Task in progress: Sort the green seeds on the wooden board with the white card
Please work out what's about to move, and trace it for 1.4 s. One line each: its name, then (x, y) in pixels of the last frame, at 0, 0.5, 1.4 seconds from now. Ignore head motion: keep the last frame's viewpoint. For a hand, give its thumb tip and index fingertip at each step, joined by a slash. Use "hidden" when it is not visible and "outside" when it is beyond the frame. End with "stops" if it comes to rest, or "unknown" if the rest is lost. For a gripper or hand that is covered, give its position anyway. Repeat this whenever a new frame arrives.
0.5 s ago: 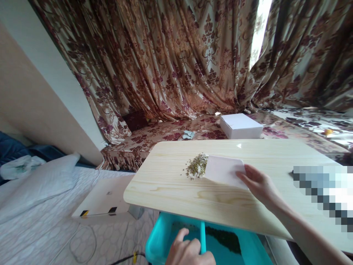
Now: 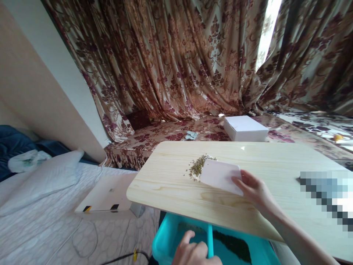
white card: (222, 177) (221, 178) (220, 184)

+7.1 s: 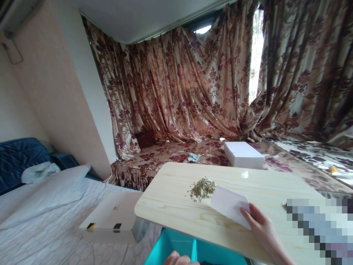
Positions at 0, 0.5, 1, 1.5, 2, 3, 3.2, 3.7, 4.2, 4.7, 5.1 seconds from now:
white card: (231, 205) (232, 205) (232, 202) (230, 193) (228, 193) (228, 194) (228, 193) (226, 193) (229, 194) (227, 195) (226, 196)
right hand: (241, 206)/(239, 204) (242, 205)/(241, 205) (243, 205)/(242, 204) (238, 194)/(238, 191) (236, 193)/(235, 189) (236, 195)/(236, 191) (236, 194)/(237, 191) (234, 195)/(235, 191) (236, 194)/(237, 190) (235, 195)/(235, 191) (234, 196)/(234, 192)

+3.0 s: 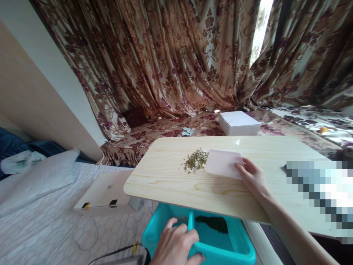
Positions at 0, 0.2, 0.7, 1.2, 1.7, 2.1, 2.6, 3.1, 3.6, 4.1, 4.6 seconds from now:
white card: (224, 163) (225, 162) (222, 163) (226, 163) (224, 164) (223, 165) (220, 188) (224, 162) (221, 161) stops
teal two-compartment plastic bin: (196, 236) (196, 236) (196, 235) (195, 235) (192, 233) (192, 232) (191, 232) (204, 233) (199, 232) stops
left hand: (199, 258)/(195, 246) (200, 259)/(196, 247) (201, 261)/(196, 245) (199, 258)/(196, 243) (195, 252)/(192, 241) (195, 252)/(192, 240) (194, 253)/(190, 241) (202, 254)/(203, 247) (202, 252)/(199, 246) (196, 251)/(197, 244) (203, 260)/(198, 242)
right hand: (234, 163)/(234, 159) (234, 162)/(235, 159) (232, 163)/(233, 159) (235, 162)/(235, 158) (233, 163)/(233, 159) (232, 164)/(232, 160) (231, 183)/(230, 178) (232, 162)/(234, 160) (228, 160)/(230, 158) stops

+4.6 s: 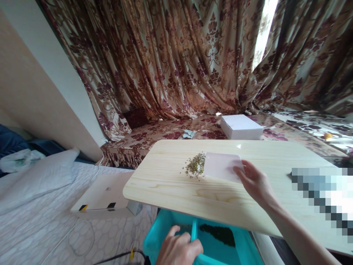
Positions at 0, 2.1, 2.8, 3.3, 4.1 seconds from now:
white card: (224, 166) (214, 167) (218, 170) (221, 176) (219, 173)
teal two-compartment plastic bin: (199, 241) (191, 235) (191, 238) (192, 232) (189, 243)
left hand: outside/(200, 253) (187, 249)/(191, 249) (192, 260)/(191, 248) (191, 254)/(191, 244) (197, 264)/(189, 249)
right hand: (232, 166)/(233, 163) (222, 165)/(222, 164) (227, 168)/(227, 167) (232, 175)/(232, 170) (228, 173)/(229, 170)

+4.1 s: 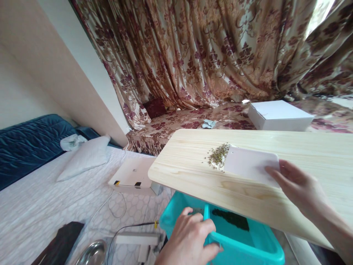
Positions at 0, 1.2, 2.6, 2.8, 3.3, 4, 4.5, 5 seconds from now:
white card: (252, 166) (265, 194) (255, 163) (258, 162) (259, 165) (255, 167) (252, 170) (263, 178)
teal two-compartment plastic bin: (214, 230) (216, 224) hidden (234, 234) (234, 236) (235, 237) (220, 234) (220, 233)
right hand: (265, 166)/(265, 163) (283, 195)/(282, 187) (268, 163)/(269, 161) (273, 164)/(273, 162) (273, 165)/(274, 165) (269, 166)/(267, 164) (266, 169)/(264, 168) (279, 177)/(277, 175)

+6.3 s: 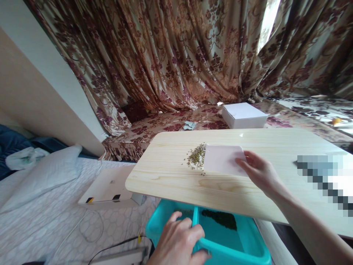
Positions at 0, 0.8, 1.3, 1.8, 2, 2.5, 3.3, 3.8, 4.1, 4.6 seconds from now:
white card: (224, 160) (226, 163) (223, 161) (222, 164) (218, 166) (223, 188) (225, 161) (230, 158) (229, 161) (221, 169)
teal two-compartment plastic bin: (202, 234) (201, 233) (197, 231) (195, 230) (192, 230) (190, 230) (210, 236) (210, 234) (213, 234) (219, 235)
left hand: (207, 257)/(201, 241) (206, 256)/(200, 242) (201, 252)/(197, 237) (198, 250)/(194, 238) (194, 248)/(192, 238) (192, 248)/(191, 240) (215, 263)/(211, 246) (212, 259)/(209, 243) (218, 263)/(213, 245) outside/(217, 245)
right hand: (234, 157)/(234, 156) (234, 160)/(234, 158) (232, 160)/(233, 159) (232, 162)/(231, 161) (227, 163)/(226, 162) (233, 177)/(229, 177) (235, 160)/(236, 160) (239, 158)/(240, 157) (239, 161)/(240, 160) (230, 167)/(231, 167)

